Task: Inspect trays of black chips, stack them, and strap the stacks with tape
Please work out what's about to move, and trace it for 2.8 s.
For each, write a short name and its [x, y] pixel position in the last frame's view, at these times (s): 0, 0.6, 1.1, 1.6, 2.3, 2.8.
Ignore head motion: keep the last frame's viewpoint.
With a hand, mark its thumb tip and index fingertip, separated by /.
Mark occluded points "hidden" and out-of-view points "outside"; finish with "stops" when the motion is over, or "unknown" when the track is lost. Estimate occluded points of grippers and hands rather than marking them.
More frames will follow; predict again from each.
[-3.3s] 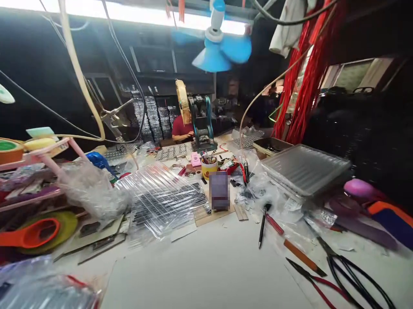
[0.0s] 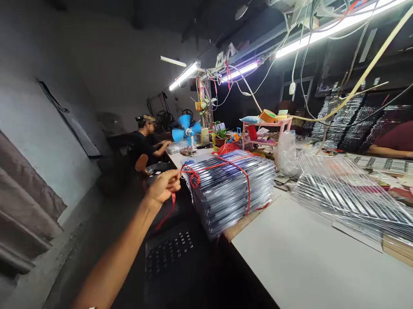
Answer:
red plastic strap: [196, 173] [201, 174] [210, 174] [206, 177] [201, 182] [197, 183]
left hand: [188, 165]/[183, 177] [185, 171]/[181, 178] [178, 160]/[178, 175] [180, 174]/[180, 167] [174, 155]/[169, 169] [169, 165]/[170, 177]

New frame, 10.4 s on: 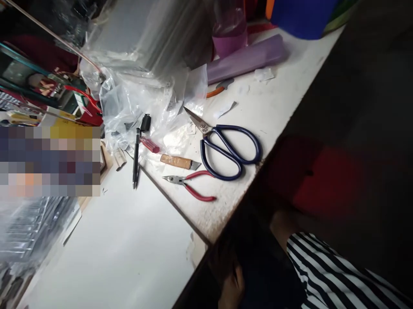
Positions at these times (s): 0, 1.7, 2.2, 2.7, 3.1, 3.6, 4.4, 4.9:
yellow plastic strap: hidden [347, 188] [316, 176] [305, 194] [314, 192] [329, 191] [313, 196] [300, 188]
left hand: [234, 261]/[237, 244] [296, 211]/[292, 202] [300, 203]/[298, 197] [302, 204]/[300, 197] [300, 198]/[296, 194] [306, 207]/[302, 205] [305, 214]/[301, 209] [293, 211]/[290, 208]

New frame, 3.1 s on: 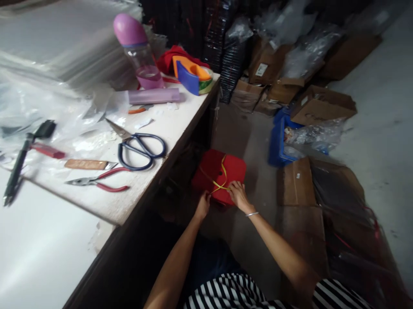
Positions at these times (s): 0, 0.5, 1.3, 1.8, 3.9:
left hand: [213, 192]/[212, 190] [217, 197]/[215, 197] [216, 202]/[216, 200] [211, 204]/[210, 203] unknown
right hand: [224, 189]/[225, 187] [200, 171]/[202, 166] [224, 167]/[223, 168] [225, 165]/[226, 162] unknown

